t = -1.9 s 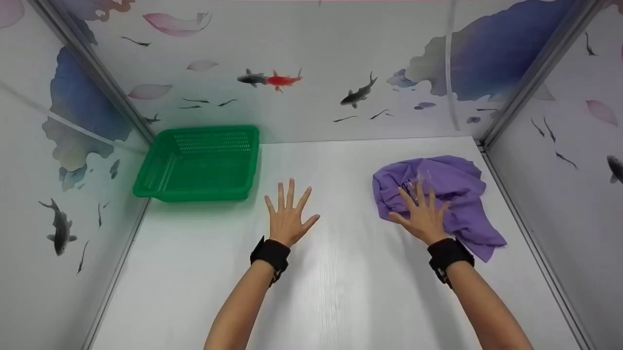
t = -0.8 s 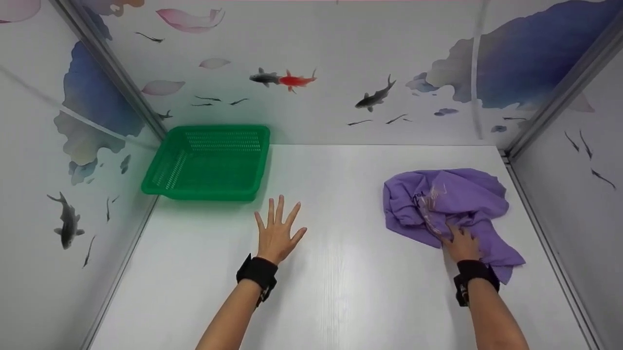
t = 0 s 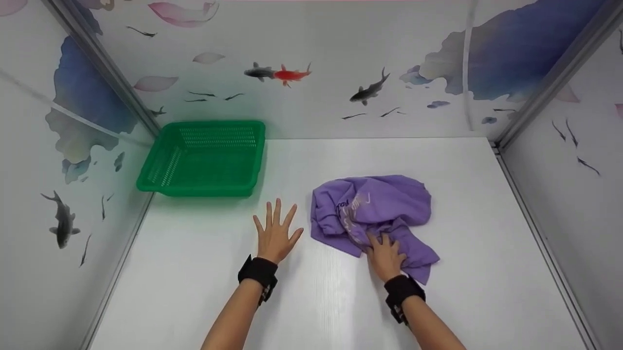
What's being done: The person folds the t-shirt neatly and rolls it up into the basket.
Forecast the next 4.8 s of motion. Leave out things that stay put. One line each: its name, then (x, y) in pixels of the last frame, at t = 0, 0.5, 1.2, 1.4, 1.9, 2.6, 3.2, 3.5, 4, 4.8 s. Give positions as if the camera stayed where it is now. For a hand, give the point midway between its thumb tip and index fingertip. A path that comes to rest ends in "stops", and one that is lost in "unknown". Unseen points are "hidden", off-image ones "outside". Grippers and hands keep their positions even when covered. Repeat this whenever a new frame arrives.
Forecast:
purple t-shirt: (375, 216) (359, 219) (357, 219) (358, 220) (363, 218) (365, 226) (363, 227) (361, 226) (360, 227) (353, 236)
left hand: (304, 217) (306, 226) (343, 256) (338, 252) (267, 245) (231, 224) (326, 241) (373, 256) (369, 257) (311, 274)
right hand: (372, 240) (363, 243) (393, 231) (395, 230) (455, 219) (500, 237) (483, 239) (482, 241) (486, 239) (479, 249)

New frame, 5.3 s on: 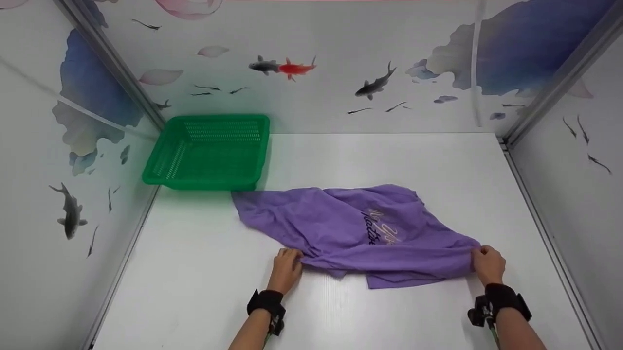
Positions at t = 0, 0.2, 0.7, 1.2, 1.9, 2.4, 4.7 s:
purple t-shirt: (355, 231) (355, 233) (354, 234) (354, 239) (344, 239) (345, 239) (372, 238)
left hand: (306, 260) (301, 264) (296, 273) (282, 261) (266, 212) (269, 206) (277, 176)
right hand: (479, 251) (478, 248) (476, 247) (474, 249) (421, 197) (425, 194) (459, 173)

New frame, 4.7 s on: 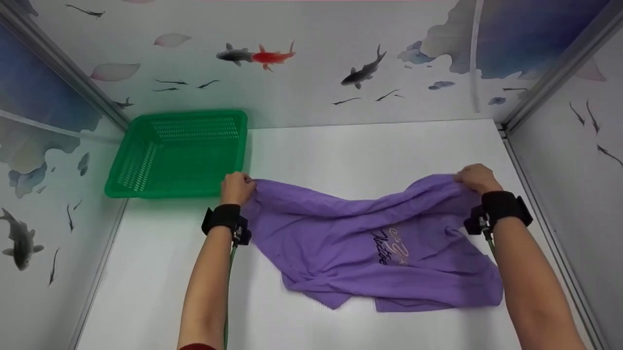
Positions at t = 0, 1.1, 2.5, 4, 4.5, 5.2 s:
purple t-shirt: (365, 247) (365, 238) (367, 233) (361, 233) stops
left hand: (257, 182) (269, 172) (291, 205) (258, 284) (248, 257) (263, 247)

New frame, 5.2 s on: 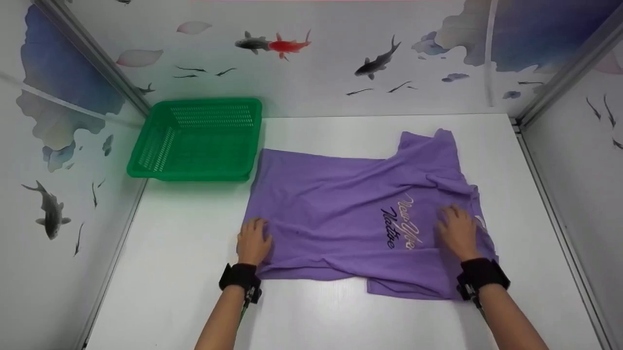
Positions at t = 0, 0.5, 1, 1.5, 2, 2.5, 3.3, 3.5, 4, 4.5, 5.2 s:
purple t-shirt: (366, 220) (362, 218) (365, 211) (367, 208) (368, 200) (366, 196) (367, 200) (367, 201) (369, 212) (371, 217) (372, 219)
left hand: (273, 229) (305, 205) (308, 190) (316, 170) (309, 164) (301, 185) (262, 252) (259, 256) (257, 283) (258, 294) (257, 291)
right hand: (446, 215) (424, 180) (430, 165) (408, 173) (408, 167) (454, 193) (476, 275) (474, 277) (500, 282) (501, 294) (500, 296)

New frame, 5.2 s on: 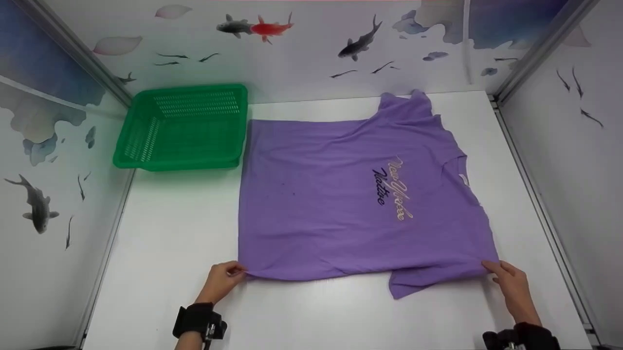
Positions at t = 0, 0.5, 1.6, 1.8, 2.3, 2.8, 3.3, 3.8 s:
purple t-shirt: (360, 196) (359, 192) (359, 183) stops
left hand: (253, 272) (252, 234) (253, 212) (262, 210) (365, 231) (408, 261) (408, 255) (414, 220)
right hand: (481, 260) (485, 235) (467, 207) (473, 212) (478, 249) (469, 265) (469, 257) (480, 213)

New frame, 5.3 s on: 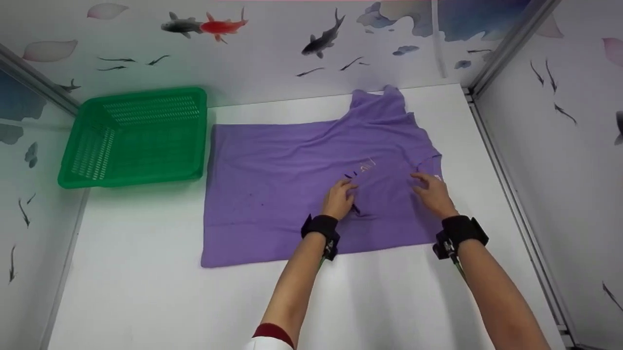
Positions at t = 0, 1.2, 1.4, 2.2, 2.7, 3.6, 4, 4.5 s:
purple t-shirt: (328, 189) (331, 199) (333, 204) stops
left hand: (359, 191) (237, 260) (236, 266) (243, 174) (241, 146) (237, 146) (227, 146) (222, 162)
right hand: (418, 183) (446, 236) (448, 243) (424, 159) (416, 136) (416, 132) (413, 130) (429, 137)

